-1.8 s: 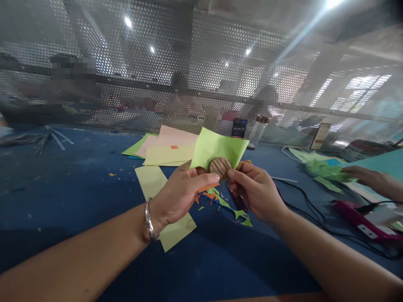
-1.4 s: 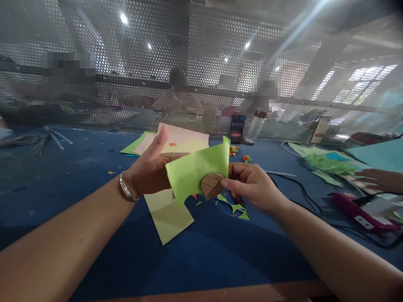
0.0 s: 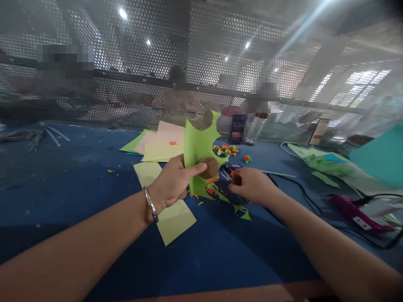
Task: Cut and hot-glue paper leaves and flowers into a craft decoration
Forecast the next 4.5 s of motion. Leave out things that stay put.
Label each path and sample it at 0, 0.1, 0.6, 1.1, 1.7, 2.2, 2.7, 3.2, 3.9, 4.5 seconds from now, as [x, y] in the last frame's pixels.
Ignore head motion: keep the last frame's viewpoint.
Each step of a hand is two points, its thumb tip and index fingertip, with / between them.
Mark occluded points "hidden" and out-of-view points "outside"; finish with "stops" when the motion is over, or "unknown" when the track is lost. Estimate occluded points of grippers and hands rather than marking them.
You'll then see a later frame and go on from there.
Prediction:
light green paper sheet: [200, 151] [203, 151] [206, 152] [194, 149] [194, 148] [201, 153] [200, 151] [203, 146] [208, 146] [213, 148]
large brown cardboard disc: [210, 168] [213, 170] [220, 169] [210, 162] [210, 161] [217, 166] [217, 167] [212, 168] [213, 170] [211, 173]
small dark scissors: [241, 195] [238, 188] [231, 197] [230, 177] [230, 169] [231, 166] [229, 165] [227, 166] stops
left hand: [213, 164]/[214, 159] [216, 166]/[217, 159] [223, 166]/[223, 159] [214, 158]/[212, 152] [213, 160]/[213, 154] [219, 165]/[220, 159] [219, 165]/[218, 157] [216, 163]/[215, 156] [219, 166]/[218, 160] [215, 170]/[209, 155]
right hand: [232, 186]/[237, 188] [231, 183]/[233, 185] [226, 182]/[220, 176] [225, 165]/[221, 177] [228, 163]/[227, 181] [230, 161]/[232, 180] [229, 163]/[235, 181] [227, 166]/[235, 183] [227, 167]/[236, 184] [226, 172]/[237, 187]

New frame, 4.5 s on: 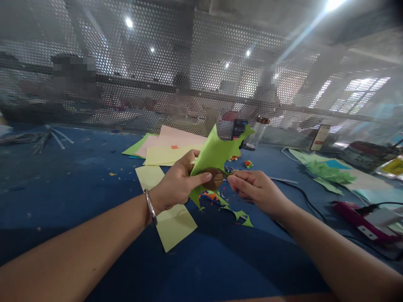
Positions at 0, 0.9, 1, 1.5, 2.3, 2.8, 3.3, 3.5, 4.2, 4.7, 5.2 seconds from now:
light green paper sheet: [215, 154] [219, 162] [219, 162] [217, 160] [217, 159] [215, 152] [209, 143] [222, 150] [228, 154] [228, 155] [220, 152]
large brown cardboard disc: [213, 179] [212, 185] [212, 185] [210, 183] [218, 179] [221, 170] [211, 162] [216, 169] [217, 171] [217, 172] [209, 167]
small dark scissors: [228, 174] [228, 180] [228, 180] [227, 179] [238, 169] [243, 165] [230, 171] [232, 169] [231, 172] stops
left hand: [217, 176]/[211, 161] [219, 181]/[214, 168] [219, 182]/[213, 167] [216, 180]/[210, 164] [217, 165]/[222, 167] [230, 172]/[231, 163] [215, 164]/[206, 166] [222, 171]/[221, 164] [224, 174]/[224, 169] [222, 175]/[223, 164] [218, 170]/[215, 163]
right hand: [228, 178]/[239, 193] [227, 185]/[242, 197] [227, 183]/[241, 198] [227, 183]/[240, 196] [227, 177]/[230, 179] [229, 174]/[234, 177] [233, 168]/[228, 186] [236, 167]/[231, 186] [235, 170]/[232, 189] [233, 170]/[234, 189] [230, 168]/[227, 188]

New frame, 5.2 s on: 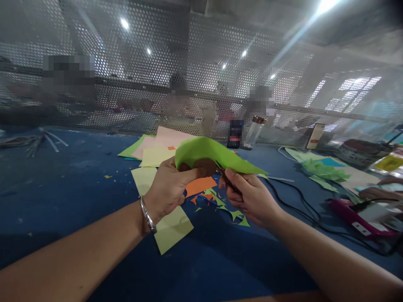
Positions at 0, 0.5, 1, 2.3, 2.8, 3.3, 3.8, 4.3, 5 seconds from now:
light green paper sheet: [214, 153] [214, 152] [211, 150] [212, 151] [215, 151] [219, 156] [222, 157] [225, 160] [224, 167]
left hand: [212, 170]/[209, 164] [212, 170]/[208, 165] [214, 171]/[207, 167] [211, 174]/[212, 172] [211, 175]/[200, 166] [212, 177]/[203, 170] [212, 175]/[210, 170] [212, 176]/[214, 170] [211, 174]/[214, 171]

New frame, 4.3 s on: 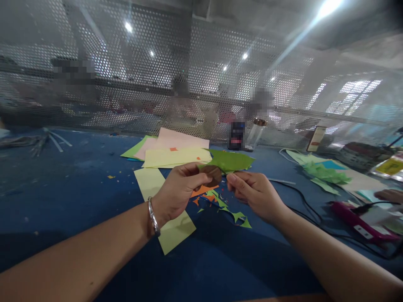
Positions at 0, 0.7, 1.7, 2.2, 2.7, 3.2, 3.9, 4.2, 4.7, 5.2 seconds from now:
light green paper sheet: [229, 161] [228, 168] [232, 171] stops
large brown cardboard disc: [210, 175] [209, 175] [212, 181] [212, 180] [211, 181] [212, 180] [211, 179] [211, 180] [213, 180] [214, 183]
left hand: [215, 177]/[217, 171] [214, 175]/[217, 172] [221, 186]/[225, 181] [219, 184]/[218, 182] [218, 184]/[219, 181] [216, 183]/[219, 181] [216, 184]/[218, 179] [215, 185]/[218, 180] [218, 185]/[222, 180] [218, 189]/[223, 186]

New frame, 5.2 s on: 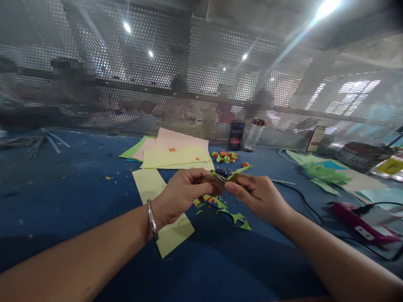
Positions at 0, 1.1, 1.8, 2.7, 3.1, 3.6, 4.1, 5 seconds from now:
light green paper sheet: [233, 174] [232, 176] [228, 175] [228, 183] [222, 201] stops
large brown cardboard disc: [213, 185] [210, 185] [208, 186] [207, 187] [205, 180] [203, 172] [213, 183] [214, 188]
small dark scissors: [225, 182] [224, 183] [223, 183] [222, 187] [224, 176] [225, 173] [223, 180] [221, 181]
left hand: [217, 190]/[222, 187] [214, 190]/[217, 187] [210, 192]/[216, 191] [210, 197]/[213, 192] [210, 186]/[212, 183] [210, 174]/[212, 177] [219, 189]/[223, 187] [217, 194]/[224, 197]

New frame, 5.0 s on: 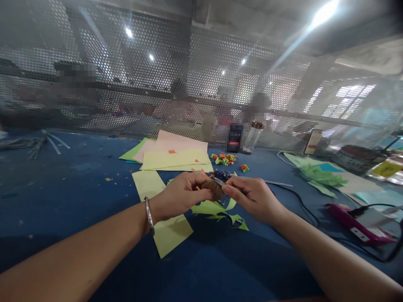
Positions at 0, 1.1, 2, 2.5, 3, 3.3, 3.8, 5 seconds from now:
light green paper sheet: [213, 207] [213, 207] [213, 207] [218, 195] [212, 156] [193, 150] [170, 161] [170, 161]
large brown cardboard disc: [212, 190] [211, 190] [195, 175] [203, 228] stops
small dark scissors: [220, 183] [219, 186] [221, 178] [223, 175] [220, 177] [217, 200] [219, 206] [217, 207]
left hand: [216, 195]/[222, 198] [217, 194]/[218, 198] [199, 175]/[198, 168] [207, 211]/[211, 199] [194, 168]/[190, 173] [185, 163]/[182, 165] [186, 176]/[186, 167] [189, 188]/[186, 184]
right hand: [223, 187]/[232, 199] [222, 191]/[231, 201] [223, 185]/[233, 194] [223, 181]/[229, 190] [221, 184]/[229, 191] [214, 206]/[229, 209] [215, 211]/[228, 212] [215, 211]/[228, 213]

